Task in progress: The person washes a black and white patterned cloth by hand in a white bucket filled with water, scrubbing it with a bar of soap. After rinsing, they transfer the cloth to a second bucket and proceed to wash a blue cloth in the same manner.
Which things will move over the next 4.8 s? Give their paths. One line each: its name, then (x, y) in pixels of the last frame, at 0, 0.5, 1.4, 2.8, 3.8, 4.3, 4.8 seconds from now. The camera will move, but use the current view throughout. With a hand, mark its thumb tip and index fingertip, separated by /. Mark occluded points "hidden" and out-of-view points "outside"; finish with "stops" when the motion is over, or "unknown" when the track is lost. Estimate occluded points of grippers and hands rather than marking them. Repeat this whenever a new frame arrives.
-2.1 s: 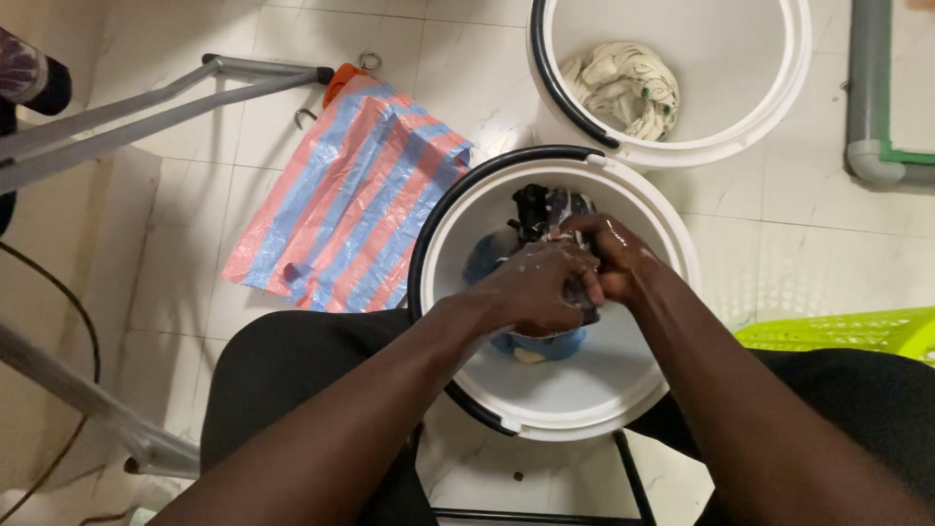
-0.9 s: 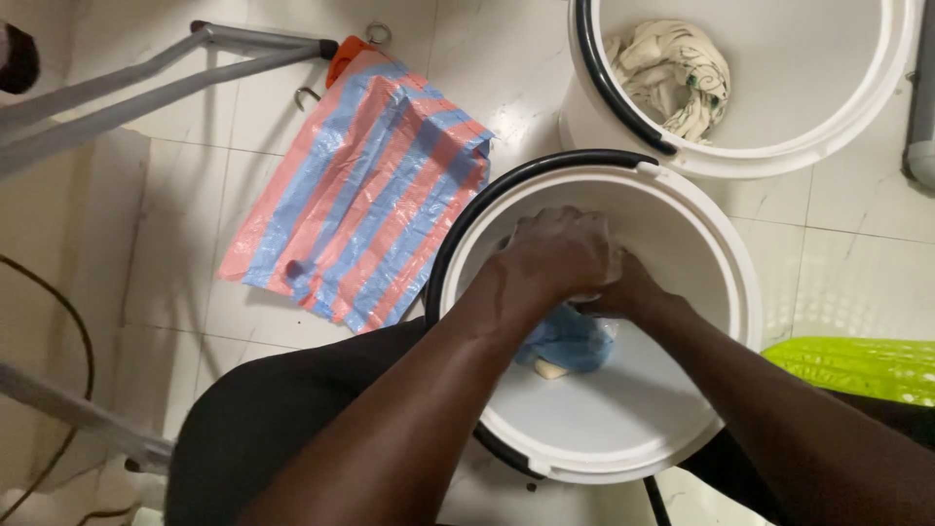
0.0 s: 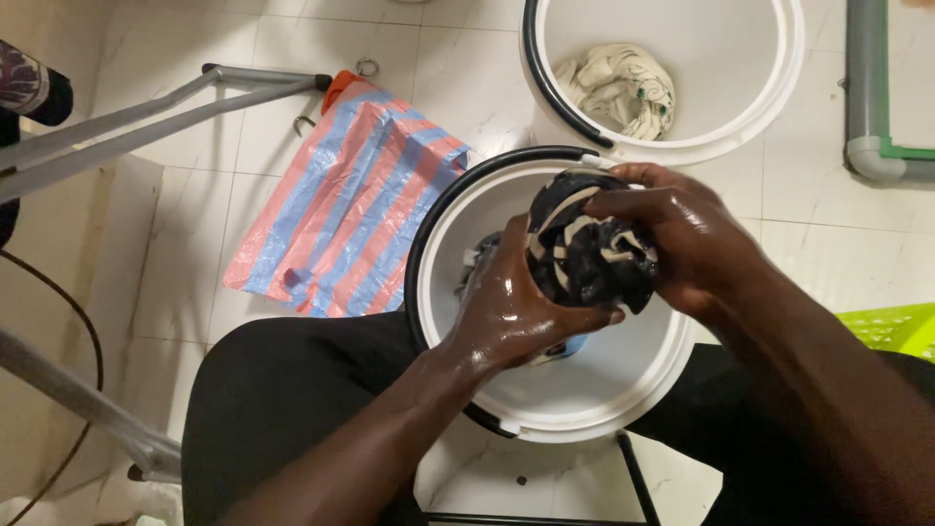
black and white patterned cloth: (589, 245) (565, 269) (580, 275) (513, 238) (590, 217) (608, 193) (599, 184)
left hand: (614, 311)/(560, 216) (597, 298)/(589, 274) (630, 304)/(606, 301) (544, 250)/(552, 251) (647, 181)/(653, 178) (639, 291)/(638, 280) (593, 310)/(579, 302)
right hand: (588, 213)/(594, 175) (569, 227)/(531, 188) (566, 231)/(520, 211) (530, 359)/(569, 254) (582, 286)/(569, 256) (573, 222)/(563, 228) (557, 238)/(559, 231)

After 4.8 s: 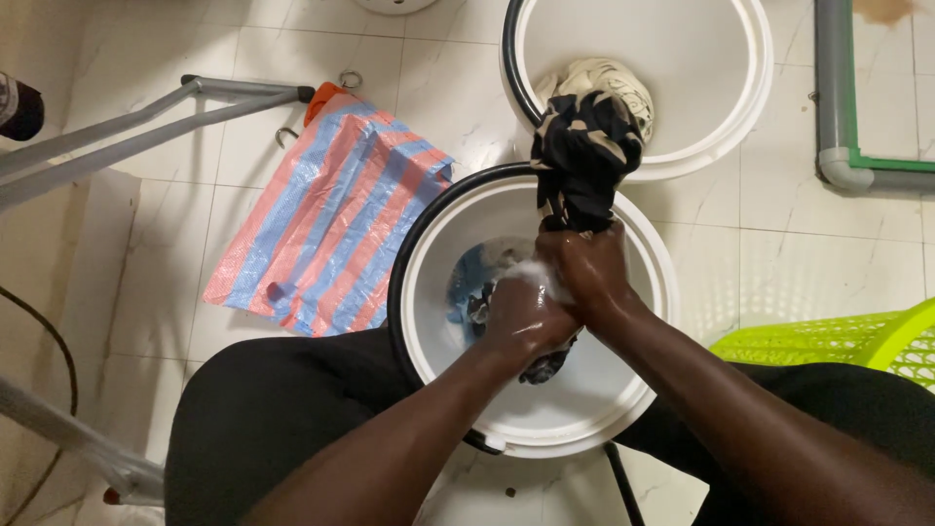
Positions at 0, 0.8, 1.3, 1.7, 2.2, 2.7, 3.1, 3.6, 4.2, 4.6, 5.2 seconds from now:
black and white patterned cloth: (579, 197) (506, 174) (544, 146) (540, 180) (568, 182) (582, 184) (562, 185) (593, 167) (543, 190) (541, 187) (557, 184)
left hand: (576, 321)/(562, 313) (552, 250)/(557, 230) (595, 233)/(591, 231) (615, 236)/(606, 235) (569, 302)/(556, 291) (538, 301)/(529, 259) (547, 241)/(553, 246) (597, 220)/(592, 221) (586, 278)/(587, 272) (584, 278)/(577, 279) (625, 299)/(616, 295)
right hand: (538, 251)/(541, 244) (540, 318)/(569, 230) (538, 275)/(531, 227) (542, 258)/(519, 235) (543, 244)/(553, 225) (542, 241)/(569, 231) (541, 244)/(556, 226) (573, 233)/(573, 217) (551, 239)/(535, 230) (548, 239)/(539, 235) (551, 229)/(549, 220)

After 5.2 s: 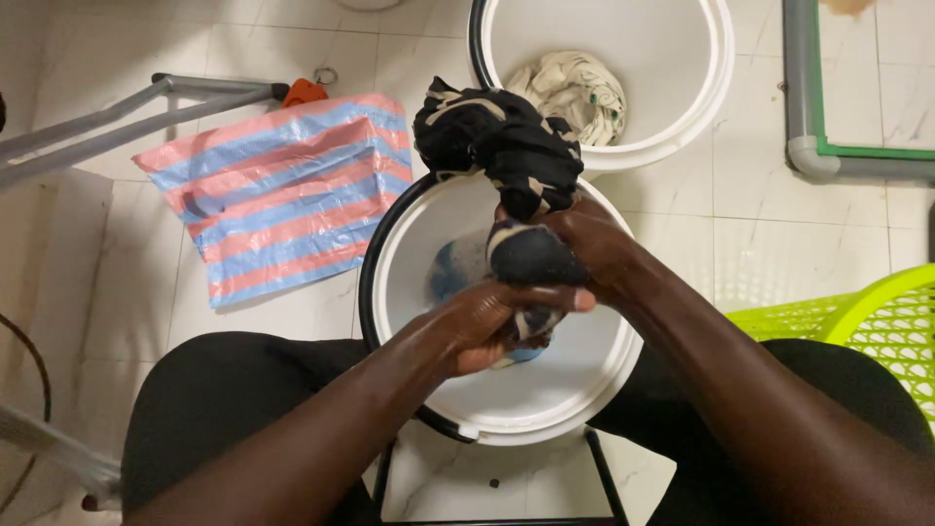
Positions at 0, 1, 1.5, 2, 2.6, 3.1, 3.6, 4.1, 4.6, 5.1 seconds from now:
black and white patterned cloth: (517, 175) (494, 182) (464, 181) (484, 177) (485, 159) (484, 198) (480, 209) (507, 249) (533, 246) (539, 246)
left hand: (582, 286)/(576, 283) (524, 336)/(503, 329) (518, 207)/(520, 217) (538, 216)/(529, 217) (550, 192)/(526, 226) (487, 144)/(483, 185) (505, 178)/(510, 194) (528, 234)/(534, 251) (550, 212)/(551, 235) (538, 186)/(566, 219)
right hand: (514, 220)/(513, 211) (499, 257)/(513, 255) (511, 284)/(513, 285) (499, 277)/(495, 249) (510, 203)/(499, 217) (496, 263)/(489, 234) (475, 191)/(488, 201) (482, 187)/(506, 132) (505, 160)/(519, 157) (519, 169)/(532, 173)

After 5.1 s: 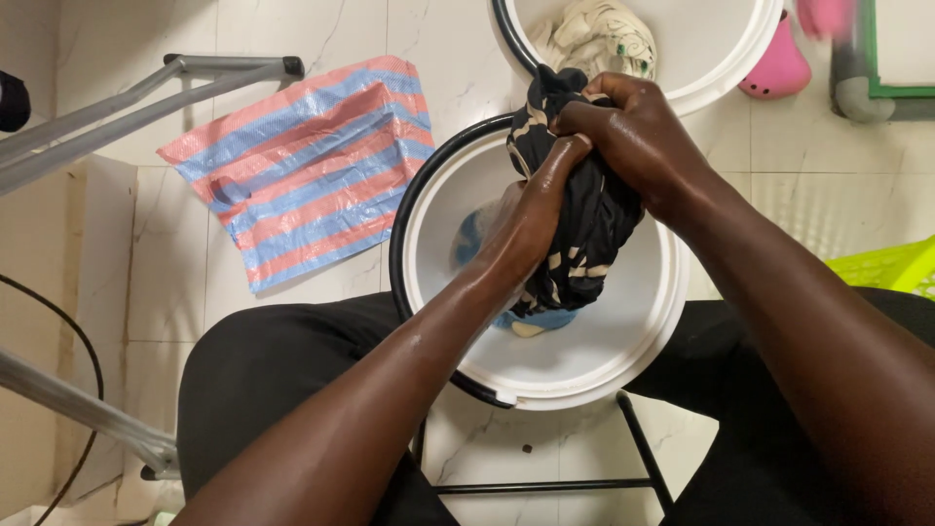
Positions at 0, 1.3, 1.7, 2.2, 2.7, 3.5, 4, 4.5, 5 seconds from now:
black and white patterned cloth: (581, 202) (582, 169) (576, 102) (701, 111) (695, 128) (605, 167) (600, 189) (624, 157) (622, 150)
left hand: (585, 133)/(611, 171) (600, 145)/(603, 156) (580, 51)/(584, 65) (638, 34)/(591, 51) (637, 65)/(617, 119) (611, 54)/(611, 117) (579, 94)/(579, 139) (580, 60)/(568, 112) (576, 73)/(577, 116)
right hand: (557, 121)/(570, 124) (581, 53)/(571, 72) (649, 50)/(560, 103) (722, 62)/(739, 65) (658, 127)/(661, 97) (563, 176)/(578, 95) (577, 178)/(573, 87) (603, 145)/(612, 89) (600, 142)/(620, 85)

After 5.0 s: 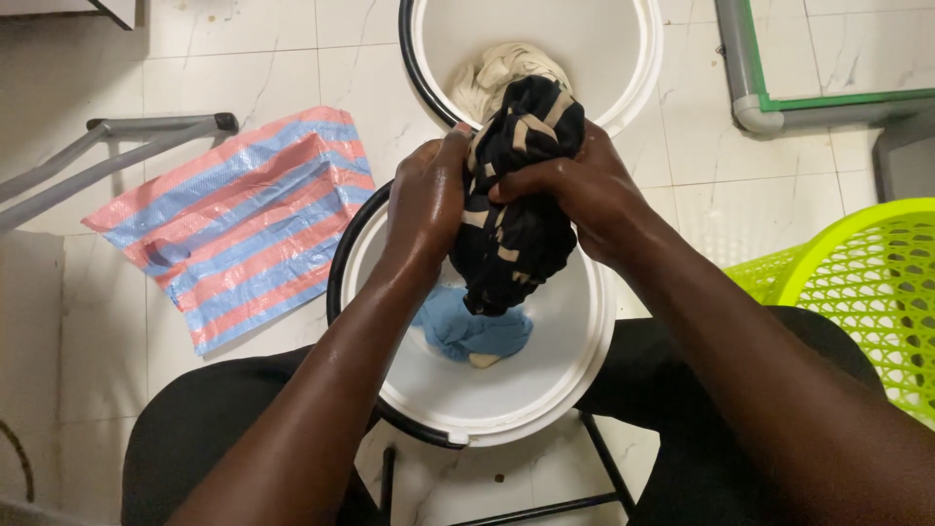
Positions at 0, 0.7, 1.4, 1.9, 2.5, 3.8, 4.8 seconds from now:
black and white patterned cloth: (519, 197) (530, 164) (480, 193) (517, 228) (533, 272) (543, 109) (498, 243)
left hand: (467, 133)/(479, 167) (455, 98)/(471, 142) (427, 147)/(420, 158) (493, 264)/(483, 218) (490, 232)/(524, 249) (495, 150)/(484, 116) (428, 224)/(454, 217)
right hand: (493, 195)/(505, 142) (515, 114)/(542, 96) (465, 102)/(452, 136) (464, 178)/(464, 201) (476, 229)/(492, 209) (527, 107)/(525, 57) (514, 278)/(452, 171)

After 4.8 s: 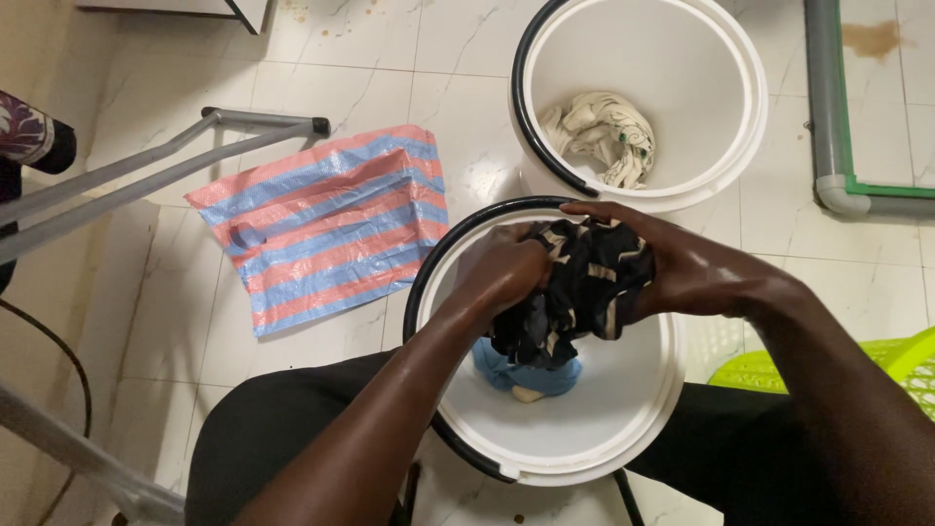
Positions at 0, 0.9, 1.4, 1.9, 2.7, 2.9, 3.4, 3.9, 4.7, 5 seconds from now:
black and white patterned cloth: (573, 285) (593, 145) stops
blue cloth: (526, 368) (502, 353) (546, 364) (522, 341) (525, 369) (528, 351) (519, 336) (535, 344) (516, 352) (516, 368)
cream bar of soap: (527, 393) (527, 393) (528, 379) (529, 366) (551, 361) (560, 359) (583, 354) (583, 317) hidden hidden
left hand: (538, 263)/(556, 259) (526, 249)/(531, 237) (531, 313)/(521, 313) (500, 311)/(485, 320) (533, 317)/(520, 305) (560, 311)/(534, 310) (576, 379)/(529, 353) (531, 309)/(520, 305) (585, 351)/(578, 340) (553, 326)/(554, 312)
right hand: (612, 329)/(562, 216) (510, 375)/(526, 373) (520, 413)/(527, 411) (518, 375)/(516, 370) (535, 322)/(543, 330) (536, 320)/(536, 302) (545, 328)/(558, 343) (539, 307)/(548, 305) (528, 306)/(529, 312) (539, 335)/(547, 341)

